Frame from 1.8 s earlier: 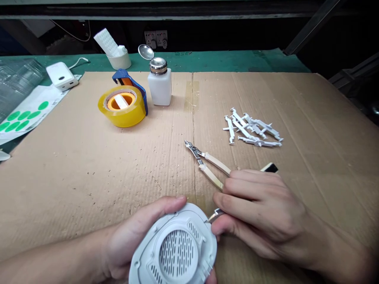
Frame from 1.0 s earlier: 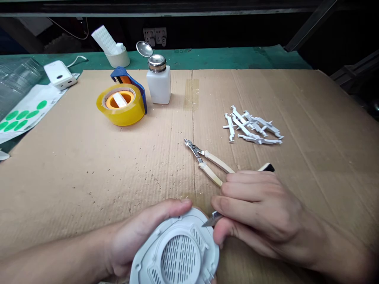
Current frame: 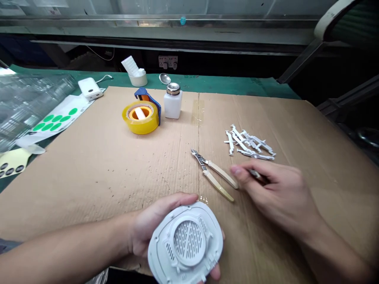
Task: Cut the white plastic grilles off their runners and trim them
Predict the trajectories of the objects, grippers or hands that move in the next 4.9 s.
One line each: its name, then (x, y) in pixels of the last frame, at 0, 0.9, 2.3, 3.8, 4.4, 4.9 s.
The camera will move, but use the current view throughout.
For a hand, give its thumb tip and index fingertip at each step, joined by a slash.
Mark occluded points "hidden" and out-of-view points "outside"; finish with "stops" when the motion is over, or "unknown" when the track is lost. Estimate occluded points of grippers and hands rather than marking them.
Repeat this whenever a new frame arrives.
white oval plastic grille: (187, 242) (170, 205) (148, 172) stops
white oval plastic grille: hidden hidden (173, 243) (171, 251) (171, 252) (153, 234)
slim metal utility knife: (261, 178) (255, 168) (233, 201) (235, 202) (231, 205) (242, 188)
left hand: (190, 191)/(222, 250) (184, 183)/(195, 197) (187, 186)/(215, 256) (196, 198)/(208, 260) (197, 199)/outside (174, 171)/(195, 239)
right hand: (232, 168)/(232, 176) (236, 162)/(237, 163) (208, 222)/(210, 215) (205, 220)/(214, 219) (200, 234)/(212, 218) (216, 181)/(222, 189)

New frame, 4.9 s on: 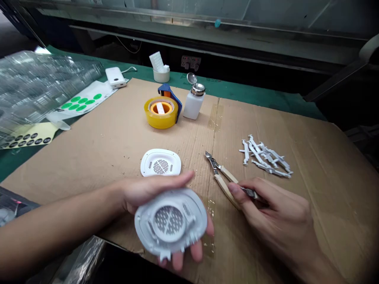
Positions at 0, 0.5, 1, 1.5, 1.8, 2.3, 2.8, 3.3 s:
white oval plastic grille: (160, 165) (160, 165) (180, 179) (186, 185) (192, 193) (189, 192) (185, 190) (186, 193)
white oval plastic grille: (171, 222) (142, 139) (134, 143) stops
slim metal utility knife: (258, 197) (255, 189) (259, 181) (273, 201) stops
left hand: (197, 167)/(212, 234) (158, 145)/(151, 130) (179, 186)/(200, 158) (176, 146)/(210, 163) (194, 155)/(213, 167) (188, 155)/(208, 172) (179, 154)/(213, 173) (180, 153)/(218, 175)
right hand: (232, 186)/(235, 194) (247, 180)/(241, 174) (248, 175)/(245, 169) (236, 196)/(236, 176) (186, 260)/(183, 197) (194, 242)/(177, 219) (212, 240)/(199, 223) (250, 211)/(241, 212)

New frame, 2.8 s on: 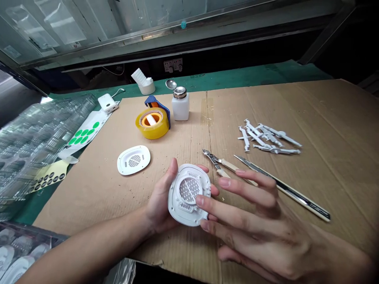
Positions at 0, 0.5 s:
right hand: (219, 242)/(204, 226) (243, 205)/(240, 208)

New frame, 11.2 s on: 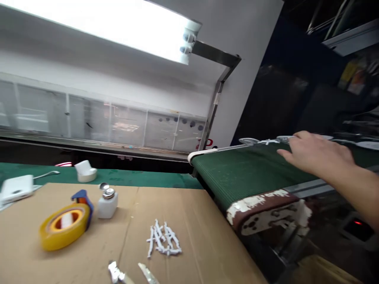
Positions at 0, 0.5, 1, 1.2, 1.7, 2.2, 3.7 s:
pair of white grilles on a runner: (272, 142) (57, 264) outside outside outside outside outside
right hand: (273, 147)/(288, 148) outside/(82, 276) outside outside (159, 238)/(161, 240) (173, 229)/(177, 217) outside/(128, 255)

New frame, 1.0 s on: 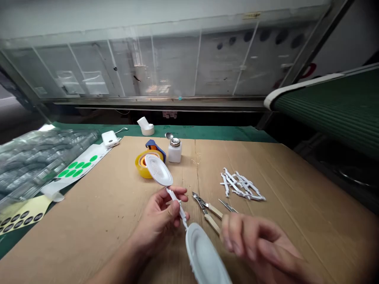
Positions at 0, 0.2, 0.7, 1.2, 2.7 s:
pair of white grilles on a runner: (178, 207) (195, 222) (179, 211) (109, 191) (172, 209)
left hand: (183, 200)/(185, 192) (202, 226)/(205, 202) (180, 204)/(184, 188) (89, 189)/(103, 173) (171, 212)/(166, 202)
right hand: (257, 239)/(252, 258) (216, 239)/(210, 225) (259, 186)/(255, 188) (270, 180)/(270, 168) (227, 260)/(234, 197)

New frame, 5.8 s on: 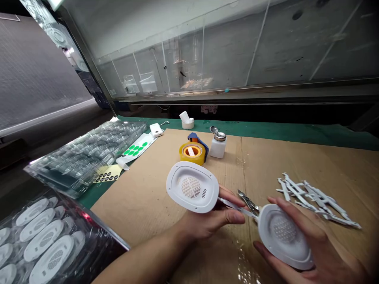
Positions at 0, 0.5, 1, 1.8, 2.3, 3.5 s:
cream-handled flush cutters: (251, 206) (251, 206) (251, 206) (251, 206) (271, 219) (265, 240)
pair of white grilles on a runner: (236, 208) (260, 190) (256, 193) (246, 199) (205, 151) (232, 177)
left hand: (248, 222)/(245, 209) (195, 172)/(193, 153) (191, 165)/(190, 160) (212, 191)/(201, 155) (208, 180)/(190, 158) (242, 228)/(215, 174)
right hand: (266, 236)/(278, 204) (292, 223)/(320, 192) (289, 224)/(303, 194) (286, 222)/(284, 197) (269, 228)/(286, 240) (270, 259)/(243, 231)

